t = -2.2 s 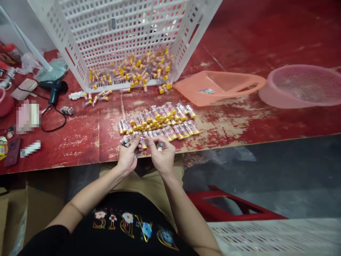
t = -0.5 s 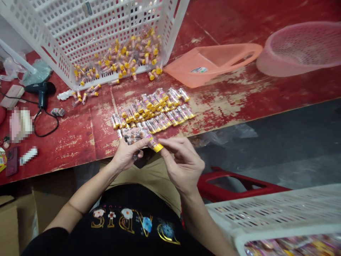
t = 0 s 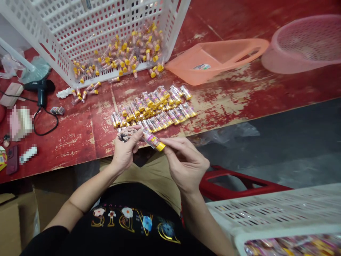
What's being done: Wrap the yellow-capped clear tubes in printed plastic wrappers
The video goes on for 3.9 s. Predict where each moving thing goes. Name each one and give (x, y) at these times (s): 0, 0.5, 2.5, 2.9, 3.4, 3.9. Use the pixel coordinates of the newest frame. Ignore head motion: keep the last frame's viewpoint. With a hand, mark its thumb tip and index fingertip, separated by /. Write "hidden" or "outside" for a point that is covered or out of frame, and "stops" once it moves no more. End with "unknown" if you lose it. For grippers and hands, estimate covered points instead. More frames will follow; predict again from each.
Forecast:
bunch of printed plastic wrappers: (128, 134) (130, 136) (112, 126) (123, 127) (121, 131) (126, 135)
yellow-capped clear tube: hidden hidden hidden (149, 126) (158, 126) (176, 139)
left hand: (142, 130)/(139, 129) (148, 133)/(142, 127) (118, 119)/(117, 116) (133, 119)/(129, 116) (137, 124)/(130, 124) (133, 121)/(129, 124)
right hand: (163, 146)/(161, 139) (164, 145)/(163, 142) (134, 56)/(136, 59) (131, 127)/(136, 128) (138, 126)/(140, 127) (175, 133)/(172, 125)

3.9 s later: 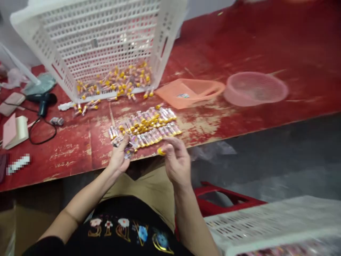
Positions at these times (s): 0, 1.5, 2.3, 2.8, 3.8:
bunch of printed plastic wrappers: (123, 146) (126, 149) (129, 152) (129, 149) (135, 152)
yellow-capped clear tube: (164, 150) (157, 154) (153, 154) (145, 147) (149, 147)
left hand: (129, 134)/(125, 136) (132, 136)/(132, 140) (138, 141)/(134, 143) (142, 143)/(138, 143) (152, 152)/(145, 156)
right hand: (163, 145)/(161, 139) (164, 153)/(166, 142) (151, 159)/(153, 145) (146, 163)/(147, 147) (155, 157)/(155, 151)

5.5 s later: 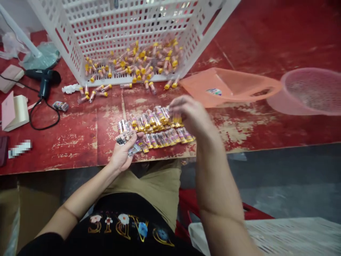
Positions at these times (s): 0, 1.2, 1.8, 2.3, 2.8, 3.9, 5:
bunch of printed plastic wrappers: (127, 142) (140, 147) (137, 149) (141, 150) (147, 152) (152, 153) (139, 140)
yellow-capped clear tube: hidden (177, 163) (194, 173) (181, 169) (171, 157) (173, 156) hidden
left hand: (139, 134)/(136, 133) (156, 146)/(147, 140) (147, 140)/(142, 139) (154, 145)/(148, 144) (170, 155)/(157, 137) (176, 161)/(163, 134) (146, 132)/(142, 131)

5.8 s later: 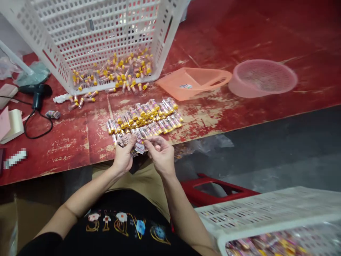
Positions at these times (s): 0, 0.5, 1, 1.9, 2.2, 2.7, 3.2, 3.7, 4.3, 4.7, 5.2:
bunch of printed plastic wrappers: (128, 142) (120, 142) (119, 140) (120, 144) (120, 146) (117, 148) (107, 149) (89, 136) (111, 142) (116, 143) (116, 143)
yellow-capped clear tube: (157, 147) (149, 145) (147, 148) (131, 144) (128, 144) (122, 145) (128, 118) hidden hidden hidden hidden
yellow-capped clear tube: hidden hidden hidden hidden hidden hidden hidden hidden (144, 138) (151, 145) (136, 151)
left hand: (137, 135)/(134, 135) (131, 136)/(129, 138) (129, 132)/(124, 138) (132, 140)/(129, 145) (134, 142)/(131, 136) (126, 142)/(126, 143) (110, 140)/(112, 139) (94, 127)/(94, 130) (122, 132)/(118, 137) (124, 136)/(120, 139) (130, 139)/(127, 141)
right hand: (143, 140)/(146, 140) (142, 136)/(144, 138) (146, 150)/(149, 136) (142, 154)/(138, 143) (142, 153)/(139, 145) (138, 151)/(133, 145) (137, 117)/(134, 111) unknown

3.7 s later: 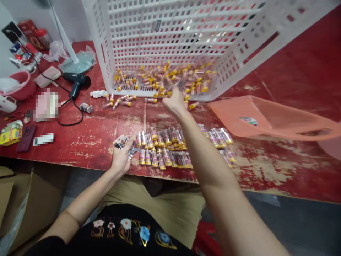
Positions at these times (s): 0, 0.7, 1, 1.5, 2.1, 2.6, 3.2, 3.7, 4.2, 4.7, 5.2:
bunch of printed plastic wrappers: (125, 145) (150, 162) (158, 167) (160, 169) (166, 173) (156, 172) (127, 160) (143, 158) (164, 162) (171, 165) (178, 172)
yellow-capped clear tube: hidden (198, 176) (210, 193) (184, 190) (187, 181) (198, 171) hidden hidden hidden hidden hidden
yellow-capped clear tube: hidden hidden hidden (186, 133) (186, 133) (186, 133) (148, 109) (219, 200) hidden hidden hidden
left hand: (136, 140)/(130, 139) (170, 159)/(158, 158) (174, 166)/(161, 163) (184, 175)/(171, 169) (194, 188)/(175, 176) (172, 168)/(167, 163) (134, 149)/(135, 149) (157, 153)/(150, 149) (187, 165)/(170, 157) (193, 162)/(176, 157) (205, 175)/(188, 165)

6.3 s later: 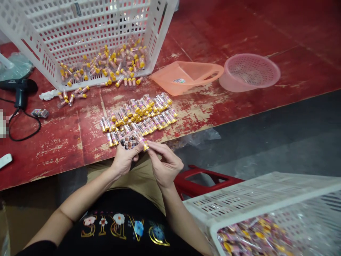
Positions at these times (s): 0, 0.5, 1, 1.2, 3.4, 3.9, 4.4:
bunch of printed plastic wrappers: (129, 142) (112, 147) (90, 151) (102, 143) hidden hidden (142, 155)
yellow-capped clear tube: (143, 143) (146, 121) hidden hidden hidden hidden hidden
yellow-capped clear tube: hidden hidden hidden (157, 118) (215, 191) (217, 209) (187, 171)
left hand: (146, 143)/(138, 142) (117, 140)/(118, 135) (96, 143)/(97, 142) (108, 137)/(109, 135) unknown
right hand: (150, 149)/(149, 144) (141, 117)/(136, 111) unknown

